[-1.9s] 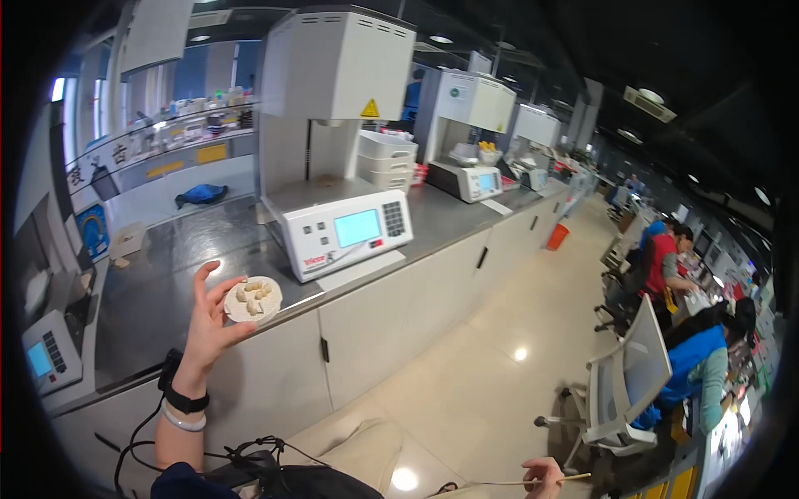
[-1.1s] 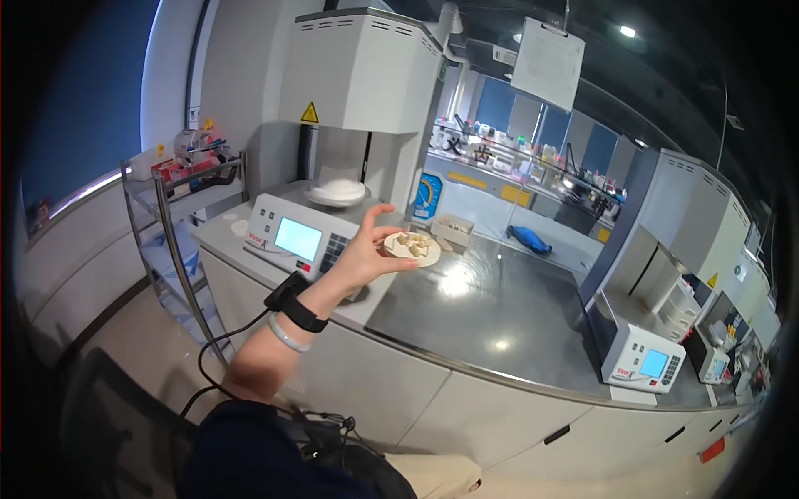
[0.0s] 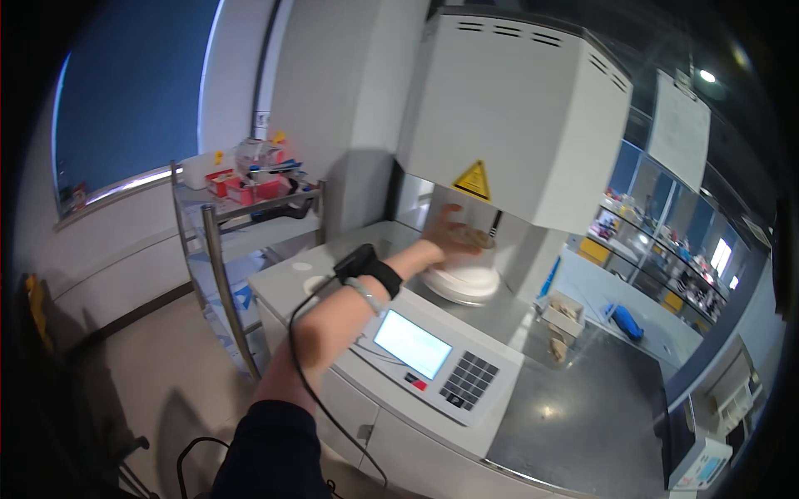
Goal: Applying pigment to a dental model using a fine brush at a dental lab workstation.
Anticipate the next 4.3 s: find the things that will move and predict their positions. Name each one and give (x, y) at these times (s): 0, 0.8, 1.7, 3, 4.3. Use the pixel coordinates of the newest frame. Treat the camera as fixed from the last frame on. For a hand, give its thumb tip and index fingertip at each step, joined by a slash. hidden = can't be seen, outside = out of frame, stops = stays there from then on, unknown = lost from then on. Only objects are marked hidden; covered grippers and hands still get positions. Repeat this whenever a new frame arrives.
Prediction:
left hand: (478, 256)/(456, 208) (474, 255)/(455, 205) (414, 272)/(395, 212) (387, 365)/(380, 336) (421, 410)/(417, 398)
right hand: outside outside outside (504, 446)/(518, 428) (494, 448)/(501, 437)

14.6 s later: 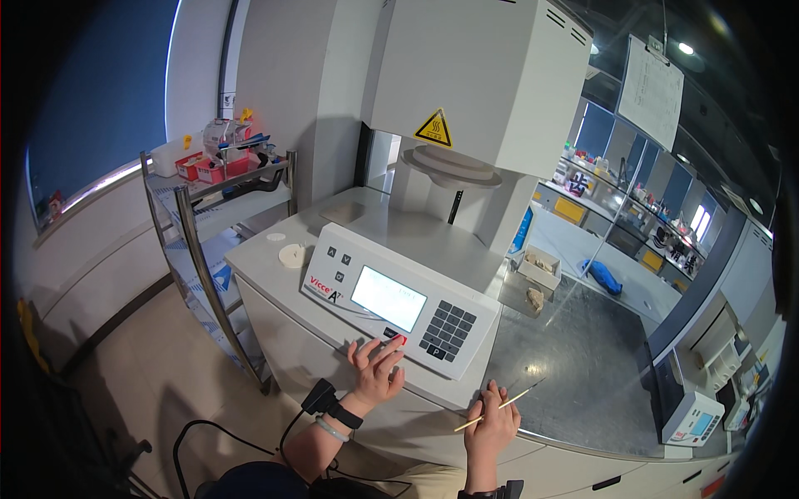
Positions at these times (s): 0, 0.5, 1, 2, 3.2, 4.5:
fine brush with wooden handle: (501, 407) (501, 407) (503, 370) (503, 294) hidden hidden

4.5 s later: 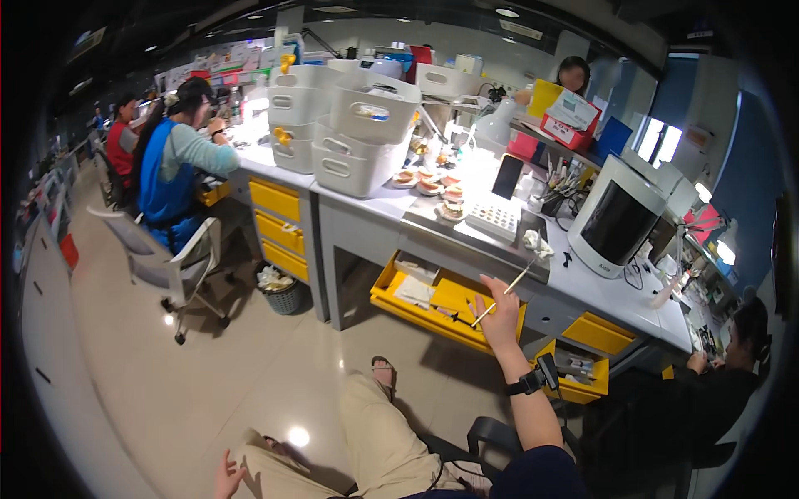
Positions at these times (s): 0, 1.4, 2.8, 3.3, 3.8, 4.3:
fine brush with wooden handle: hidden hidden (579, 198) (573, 212) (532, 206) (531, 241)
plaster dental model with tooth bridge: (451, 211) (459, 187) (365, 120) hidden hidden hidden
white dental model with implant teeth: hidden hidden hidden (400, 77) (503, 198) (493, 232)
left hand: (245, 470)/(228, 451) (462, 215)/(458, 192) (344, 131)/(347, 121) (400, 89)/(401, 75) (494, 203)/(505, 204) (476, 219)/(491, 222)
right hand: (478, 299)/(483, 279) (564, 197)/(559, 181) (552, 204)/(549, 190) (539, 222)/(536, 203) (509, 217)/(517, 190) (499, 248)/(506, 232)

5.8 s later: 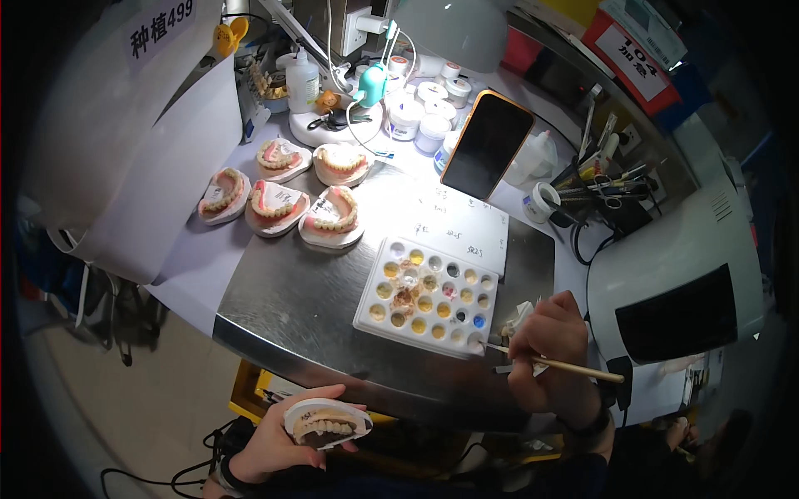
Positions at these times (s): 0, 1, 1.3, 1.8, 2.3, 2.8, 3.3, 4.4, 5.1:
fine brush with wooden handle: (552, 362) (493, 361) (492, 360) (493, 354) (421, 474) (407, 473) (407, 473) (434, 464) (493, 351)
white dental model with implant teeth: (327, 423) (332, 445) (332, 444) (327, 442) (320, 431) (324, 431) (322, 431) (322, 428) (318, 433)
left hand: (318, 461)/(340, 384) (323, 464)/(340, 406) (316, 459)/(339, 404) (316, 473)/(333, 396) (329, 467)/(320, 394) stops
right hand: (524, 363)/(532, 360) (476, 347)/(469, 344) (476, 345)/(467, 342) (479, 340)/(470, 339) (411, 472)/(397, 470) (398, 468)/(374, 465) (388, 469)/(379, 470) (409, 457)/(404, 462) (473, 340)/(469, 335)

